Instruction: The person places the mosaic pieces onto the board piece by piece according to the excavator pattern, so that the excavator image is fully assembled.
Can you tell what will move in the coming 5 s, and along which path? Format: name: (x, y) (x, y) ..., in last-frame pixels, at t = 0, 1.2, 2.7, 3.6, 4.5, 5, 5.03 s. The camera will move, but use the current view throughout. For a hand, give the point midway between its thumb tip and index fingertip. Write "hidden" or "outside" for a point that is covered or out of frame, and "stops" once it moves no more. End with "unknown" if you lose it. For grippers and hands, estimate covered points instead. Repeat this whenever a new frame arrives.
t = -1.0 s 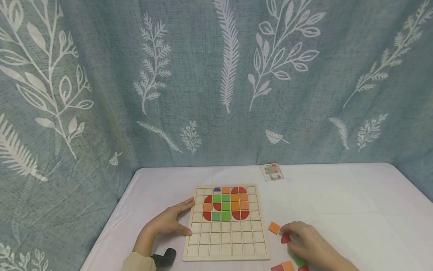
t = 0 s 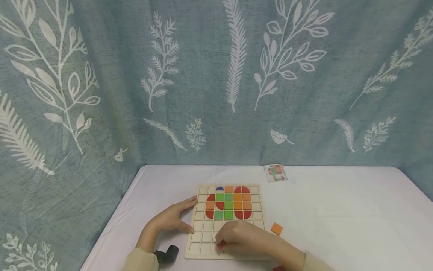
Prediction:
orange square tile: (277, 229) (277, 229) (277, 229) (276, 227) (251, 223) (222, 222) (222, 222)
right hand: (211, 244) (205, 242) (223, 234) (264, 223) (240, 220) (212, 220) (211, 220)

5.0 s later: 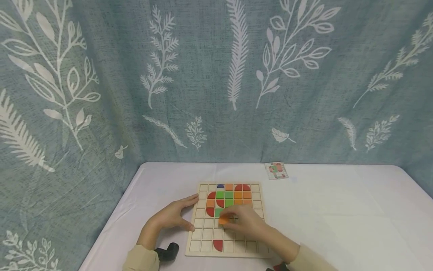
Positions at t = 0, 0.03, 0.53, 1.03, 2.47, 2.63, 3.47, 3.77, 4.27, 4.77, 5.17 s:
bright green square tile: hidden hidden hidden hidden hidden (303, 262) (301, 259) (299, 253) (254, 234) (219, 234) (217, 234)

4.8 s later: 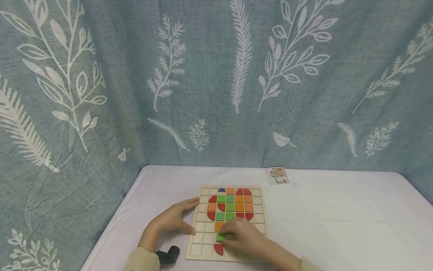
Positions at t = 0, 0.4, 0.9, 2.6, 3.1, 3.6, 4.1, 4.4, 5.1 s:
mint green square tile: hidden hidden hidden hidden hidden hidden (273, 257) (245, 246) (229, 249)

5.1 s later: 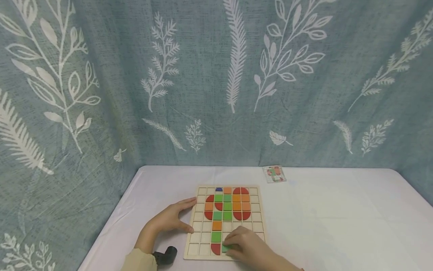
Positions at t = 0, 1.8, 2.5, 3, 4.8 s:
light orange square tile: (288, 267) (288, 267) (281, 260) (239, 249) (238, 249)
right hand: (216, 246) (270, 264) (266, 258) (229, 248) (283, 264)

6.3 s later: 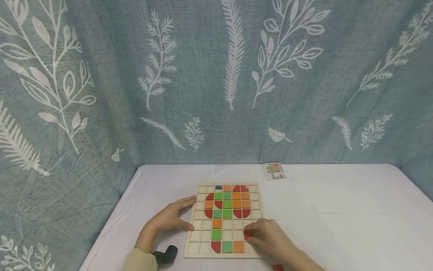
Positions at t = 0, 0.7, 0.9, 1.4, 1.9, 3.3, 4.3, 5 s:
red quarter-circle tile: (278, 267) (278, 267) (278, 267) (273, 268) (254, 248) (250, 247) stops
right hand: (236, 231) (252, 252) outside (257, 268) (245, 245) (241, 246) (240, 245) (241, 238)

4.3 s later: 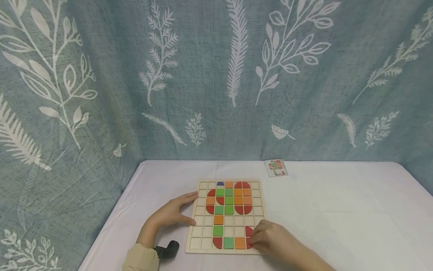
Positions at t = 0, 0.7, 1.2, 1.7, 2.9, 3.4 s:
left hand: (191, 206) (192, 205) (205, 179) (216, 176) (225, 183) unknown
right hand: (241, 242) (242, 235) (259, 194) (250, 207) (262, 185) unknown

